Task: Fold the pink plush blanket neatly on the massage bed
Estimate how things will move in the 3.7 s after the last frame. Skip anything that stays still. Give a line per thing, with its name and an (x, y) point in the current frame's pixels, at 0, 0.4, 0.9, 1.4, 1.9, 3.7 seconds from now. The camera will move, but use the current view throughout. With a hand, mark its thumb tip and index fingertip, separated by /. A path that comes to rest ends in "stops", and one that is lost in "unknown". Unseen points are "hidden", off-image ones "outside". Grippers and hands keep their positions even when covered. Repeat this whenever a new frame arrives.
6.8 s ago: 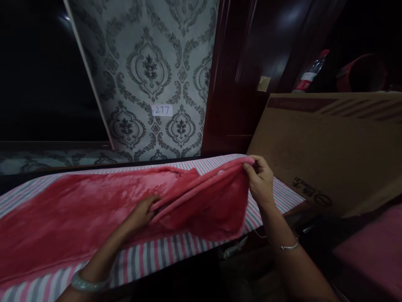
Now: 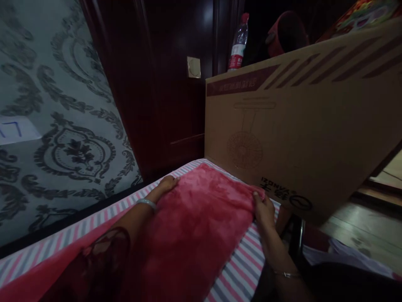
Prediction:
pink plush blanket: (170, 247) (190, 239) (200, 236) (194, 243) (176, 251) outside
left hand: (179, 178)/(176, 186) (191, 168)/(189, 171) (206, 162)/(205, 164) (204, 163)/(200, 161) (183, 173)/(180, 175) outside
right hand: (254, 193)/(252, 191) (265, 193)/(264, 192) (263, 192)/(263, 193) (264, 192)/(265, 195) (264, 192)/(269, 186) (176, 211)/(174, 200)

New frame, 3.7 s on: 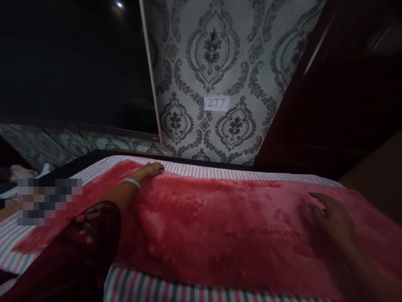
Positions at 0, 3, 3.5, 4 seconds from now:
pink plush blanket: (217, 231) (183, 203) (214, 211) (235, 213)
right hand: (315, 204)/(307, 193) (265, 188)/(263, 179) (325, 198)/(317, 191) (331, 184)/(323, 178)

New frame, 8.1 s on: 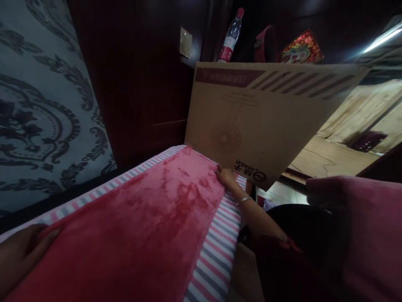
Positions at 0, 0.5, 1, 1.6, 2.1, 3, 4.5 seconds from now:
pink plush blanket: (129, 243) (125, 250) (126, 260) (94, 269) (96, 270) (105, 256) (121, 240)
right hand: (216, 170)/(217, 167) (230, 171)/(231, 171) (231, 172)/(232, 170) (232, 171)/(233, 170) (234, 174)/(232, 171) (226, 190)/(227, 187) (228, 187)/(228, 181)

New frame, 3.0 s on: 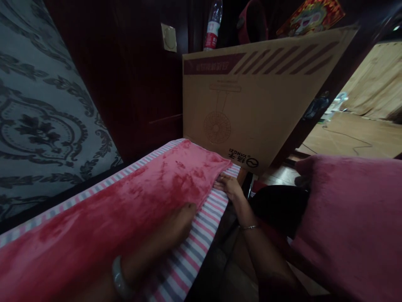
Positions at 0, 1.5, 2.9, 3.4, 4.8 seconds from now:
pink plush blanket: (110, 226) (125, 215) (174, 203) (183, 200) (121, 248)
left hand: (184, 221)/(195, 213) (207, 205)/(210, 188) (177, 148)/(172, 151) (182, 144)/(180, 145) (107, 193)/(99, 199)
right hand: (216, 177)/(217, 175) (218, 175)/(220, 170) (206, 172)/(210, 163) (206, 173)/(210, 165) (209, 173)/(213, 166)

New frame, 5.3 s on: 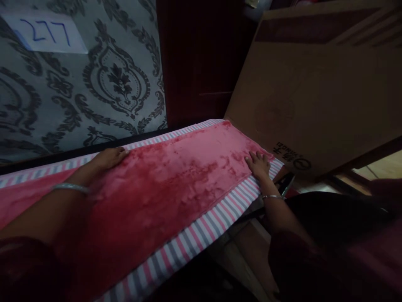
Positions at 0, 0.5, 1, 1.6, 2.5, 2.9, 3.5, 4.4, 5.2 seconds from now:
pink plush blanket: (138, 197) (111, 213) (37, 252) (45, 268) (17, 294) outside outside outside outside
left hand: (128, 152)/(124, 156) (85, 168)/(80, 173) (122, 260)/(127, 253) (118, 272)/(135, 252) (122, 279)/(131, 267) (114, 286)/(121, 284) (119, 283)/(126, 277) (147, 240)/(157, 216) (136, 169)/(136, 158)
right hand: (248, 155)/(250, 152) (207, 186)/(207, 172) (210, 186)/(209, 173) (198, 217)/(197, 213) (176, 237)/(171, 231) (185, 225)/(175, 224) (183, 230)/(175, 230) (171, 247)/(159, 236) (165, 254)/(155, 236)

